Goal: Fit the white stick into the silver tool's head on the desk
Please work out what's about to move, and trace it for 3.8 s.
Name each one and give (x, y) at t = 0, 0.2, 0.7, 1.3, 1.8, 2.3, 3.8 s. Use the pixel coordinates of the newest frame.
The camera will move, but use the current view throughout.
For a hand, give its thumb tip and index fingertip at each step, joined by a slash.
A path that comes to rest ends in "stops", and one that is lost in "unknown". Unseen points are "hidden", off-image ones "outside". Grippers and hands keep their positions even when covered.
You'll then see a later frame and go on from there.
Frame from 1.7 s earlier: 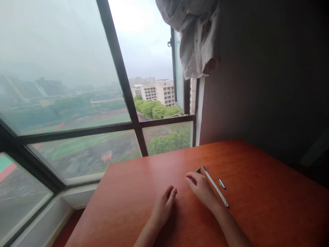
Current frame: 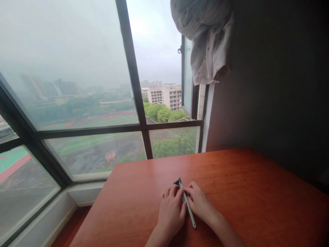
silver razor handle: (179, 189) (178, 191) (177, 197) (176, 197) (176, 197) (174, 199) (174, 199)
white toothbrush: (188, 204) (184, 204) stops
left hand: (184, 204)/(185, 190) (180, 201)/(183, 189) (177, 202)/(181, 190) (177, 202)/(180, 190) (175, 203)/(178, 188) (169, 193)/(172, 191) (168, 194)/(171, 196)
right hand: (188, 196)/(182, 196) (187, 198)/(180, 196) (190, 195)/(187, 195) (192, 199)/(186, 195) (188, 198)/(183, 192) (192, 188)/(190, 193) (193, 191)/(191, 196)

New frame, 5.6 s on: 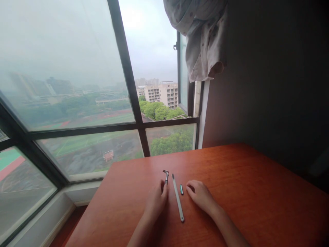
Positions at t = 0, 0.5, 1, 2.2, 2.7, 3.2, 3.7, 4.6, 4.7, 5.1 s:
silver razor handle: (166, 183) (169, 183) (170, 189) (173, 192) (173, 193) (170, 189) (170, 189) (168, 188) stops
white toothbrush: (177, 198) (177, 198) (177, 198) (177, 198) (177, 198) (177, 198) (177, 198) (177, 198) (177, 194) (181, 187)
teal razor cartridge: (166, 172) (173, 170) (176, 178) (182, 187) (182, 188) (185, 181) (221, 187) (226, 189) stops
left hand: (167, 184)/(167, 189) (170, 182)/(170, 188) (170, 180)/(171, 198) (176, 185)/(171, 204) (176, 185)/(171, 205) (171, 182)/(171, 198) (171, 181)/(173, 197) (169, 180)/(170, 193) stops
right hand: (189, 187)/(186, 190) (189, 188)/(187, 191) (184, 185)/(181, 185) (183, 193)/(180, 182) (183, 193)/(180, 181) (185, 188)/(183, 177) (228, 191)/(217, 184) (180, 197)/(179, 192) (179, 199)/(177, 191) (184, 196)/(178, 183)

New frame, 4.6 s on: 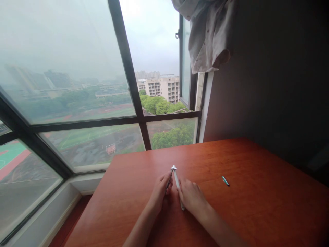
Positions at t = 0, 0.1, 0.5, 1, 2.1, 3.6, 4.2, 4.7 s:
silver razor handle: (170, 179) (170, 179) (168, 179) (170, 180) (174, 182) (180, 183) stops
white toothbrush: (178, 188) (178, 185) (182, 178) (191, 174) (189, 174) stops
left hand: (171, 172)/(171, 184) (171, 172)/(171, 184) (169, 172)/(171, 183) (172, 174)/(175, 182) (177, 177)/(179, 181) (180, 179)/(182, 179) stops
right hand: (180, 188)/(179, 184) (180, 189)/(177, 183) (185, 187)/(179, 175) (193, 175)/(187, 176) (191, 179)/(187, 176) (191, 178)/(187, 175) (191, 179)/(186, 175) (190, 181)/(184, 179)

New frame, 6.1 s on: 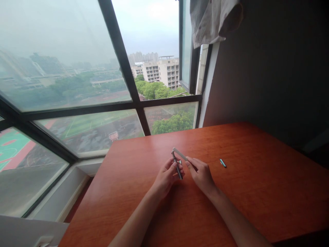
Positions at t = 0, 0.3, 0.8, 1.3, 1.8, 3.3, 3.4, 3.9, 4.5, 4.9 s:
silver razor handle: (177, 166) (177, 166) (177, 166) (173, 165) (172, 165) (170, 163) (170, 163) (169, 162) (170, 161) (170, 159)
left hand: (177, 163)/(180, 161) (177, 163)/(180, 161) (177, 162)/(180, 161) (175, 160)/(178, 157) (173, 159)/(177, 162) (172, 159)/(175, 161) (172, 159)/(175, 161) (170, 158)/(174, 162) stops

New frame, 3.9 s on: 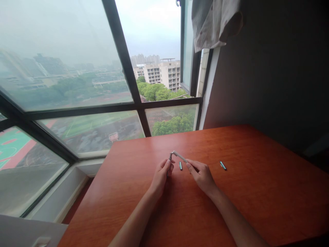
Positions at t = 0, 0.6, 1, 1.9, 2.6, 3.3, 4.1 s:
silver razor handle: (170, 164) (170, 162) (170, 161) (170, 161) (169, 164) (174, 169) (172, 167)
left hand: (171, 160)/(174, 164) (171, 160)/(174, 164) (170, 160)/(174, 164) (170, 160)/(174, 164) (170, 159)/(174, 163) (176, 162)/(180, 169) (173, 162)/(176, 167)

